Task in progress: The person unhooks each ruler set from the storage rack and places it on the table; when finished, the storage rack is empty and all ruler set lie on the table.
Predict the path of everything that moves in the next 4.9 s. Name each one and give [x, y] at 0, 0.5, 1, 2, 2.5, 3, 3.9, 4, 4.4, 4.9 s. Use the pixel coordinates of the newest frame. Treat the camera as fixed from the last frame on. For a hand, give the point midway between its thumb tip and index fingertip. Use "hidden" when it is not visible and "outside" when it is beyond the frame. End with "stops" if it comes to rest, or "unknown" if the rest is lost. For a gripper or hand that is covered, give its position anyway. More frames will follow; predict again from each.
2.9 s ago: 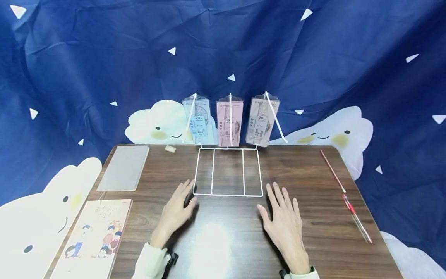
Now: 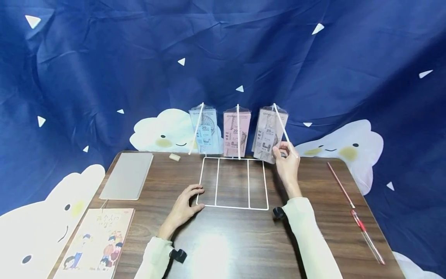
grey ruler set packet: [270, 136] [270, 144] [271, 155] [278, 176] [282, 184] [287, 191] [308, 195] [310, 195] [318, 189] [315, 188]
right hand: [280, 147] [281, 155] [282, 165] [289, 189] [294, 197] [298, 204] [323, 205] [326, 203] [334, 195] [330, 190]

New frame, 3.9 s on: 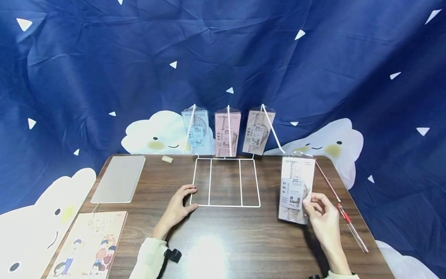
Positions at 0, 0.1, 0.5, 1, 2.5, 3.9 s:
grey ruler set packet: [296, 190] [298, 190] [305, 184] [302, 182] [294, 186] [291, 177]
right hand: [310, 199] [313, 197] [320, 190] [317, 185] [306, 175] [268, 139]

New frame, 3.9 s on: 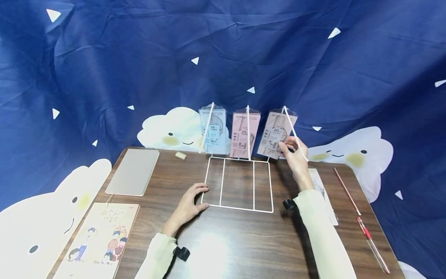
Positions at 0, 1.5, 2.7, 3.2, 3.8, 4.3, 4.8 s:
grey ruler set packet: [277, 136] [281, 150] [286, 174] [290, 183] [294, 192] [297, 194] [302, 196]
right hand: [286, 142] [294, 156] [300, 180] [305, 190] [310, 200] [312, 202] [317, 204]

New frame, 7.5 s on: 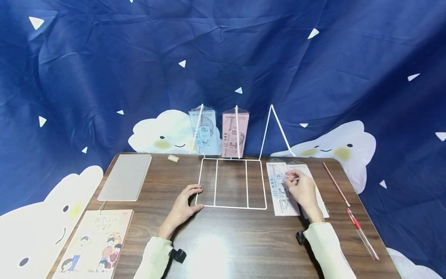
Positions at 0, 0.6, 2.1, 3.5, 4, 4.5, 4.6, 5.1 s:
pink ruler set packet: [235, 136] [235, 136] [234, 140] [236, 161] [238, 173] [239, 186] [239, 189] [241, 195]
right hand: [290, 177] [260, 153] [247, 145] [250, 166] [252, 178] [254, 191] [255, 194] [258, 201]

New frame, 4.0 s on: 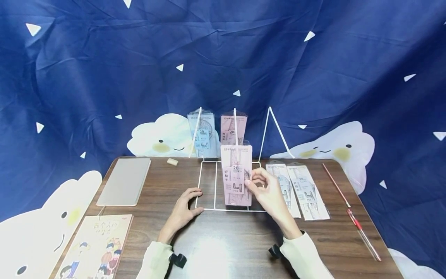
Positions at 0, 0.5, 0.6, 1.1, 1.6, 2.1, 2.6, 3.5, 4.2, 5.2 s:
pink ruler set packet: [237, 175] [238, 188] [239, 191] [240, 197] [238, 207] [235, 218] [232, 225] [232, 232] [228, 233] [228, 234]
right hand: [252, 180] [254, 193] [254, 196] [258, 203] [257, 210] [252, 216] [243, 218] [236, 221] [233, 218] [249, 141]

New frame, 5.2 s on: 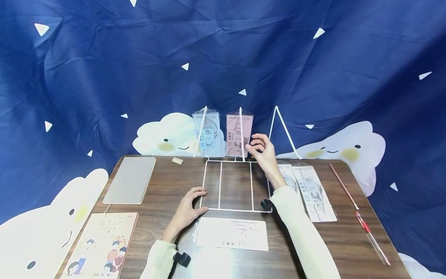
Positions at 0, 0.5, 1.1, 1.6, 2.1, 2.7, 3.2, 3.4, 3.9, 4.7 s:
pink ruler set packet: [239, 136] [238, 136] [241, 142] [242, 150] [244, 157] [243, 171] [243, 180] [243, 183] [245, 191] [260, 201]
right hand: [254, 141] [250, 140] [254, 144] [257, 151] [259, 159] [259, 174] [258, 183] [259, 186] [261, 194] [278, 204]

